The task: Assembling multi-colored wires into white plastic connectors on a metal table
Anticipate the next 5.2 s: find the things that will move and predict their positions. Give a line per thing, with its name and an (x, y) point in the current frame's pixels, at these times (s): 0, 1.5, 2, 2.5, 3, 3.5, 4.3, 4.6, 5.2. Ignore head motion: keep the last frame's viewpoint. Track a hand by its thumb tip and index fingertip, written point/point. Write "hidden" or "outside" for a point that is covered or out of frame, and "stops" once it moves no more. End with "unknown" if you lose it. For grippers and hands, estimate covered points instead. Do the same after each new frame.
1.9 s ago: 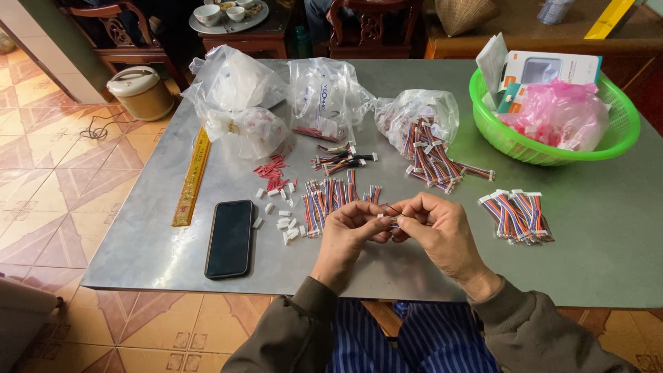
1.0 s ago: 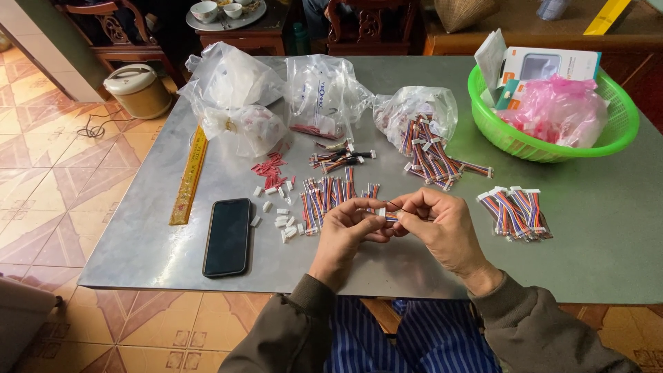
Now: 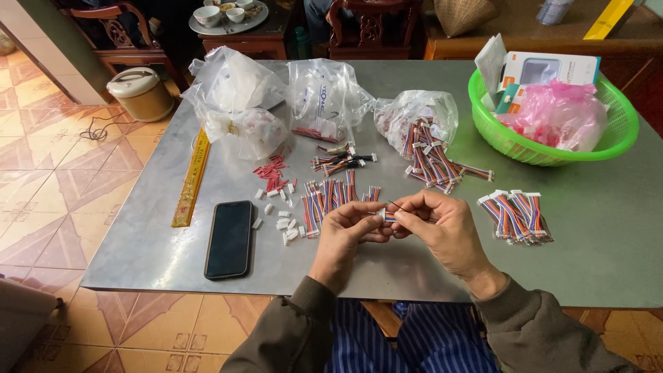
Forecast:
right hand: (397, 213)/(396, 217) (391, 219)/(396, 225) (395, 221)/(395, 222) (386, 223)/(387, 216) (391, 218)/(390, 222) (398, 219)/(398, 225) stops

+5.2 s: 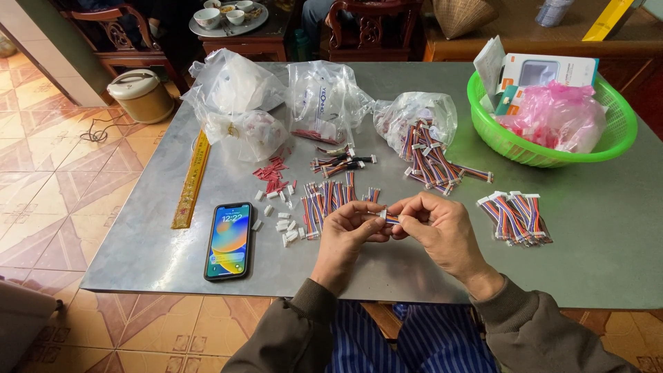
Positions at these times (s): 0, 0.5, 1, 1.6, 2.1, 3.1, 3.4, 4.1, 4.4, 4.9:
left hand: (384, 220)/(384, 208) (383, 219)/(383, 208) (381, 218)/(381, 208) (382, 219)/(383, 207) (383, 221)/(384, 209) (380, 219)/(383, 208) (380, 218)/(381, 208) (379, 218)/(381, 208) (371, 206)/(382, 206) (380, 211)/(386, 218)

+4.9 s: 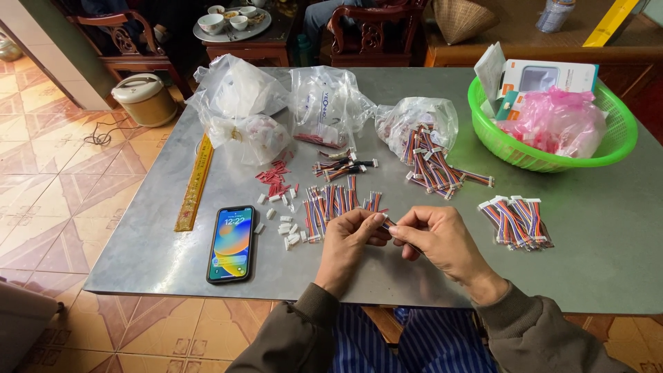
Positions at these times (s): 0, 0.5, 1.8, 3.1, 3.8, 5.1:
multi-colored wire bundle with white connector: (391, 224) (395, 221) (498, 211) (534, 216) stops
multi-colored wire ribbon with bare ends: (374, 201) (374, 201) (374, 201) (382, 199) (393, 209) (392, 207)
left hand: (382, 215)/(387, 222) (355, 202)/(362, 199) (383, 230)/(373, 215) (379, 222)/(377, 209) (389, 231)/(379, 198) (388, 228)/(373, 197)
right hand: (393, 232)/(394, 236) (393, 227)/(394, 232) (484, 193)/(493, 196) (389, 214)/(386, 216) (387, 222)/(389, 224) (391, 221)/(391, 225)

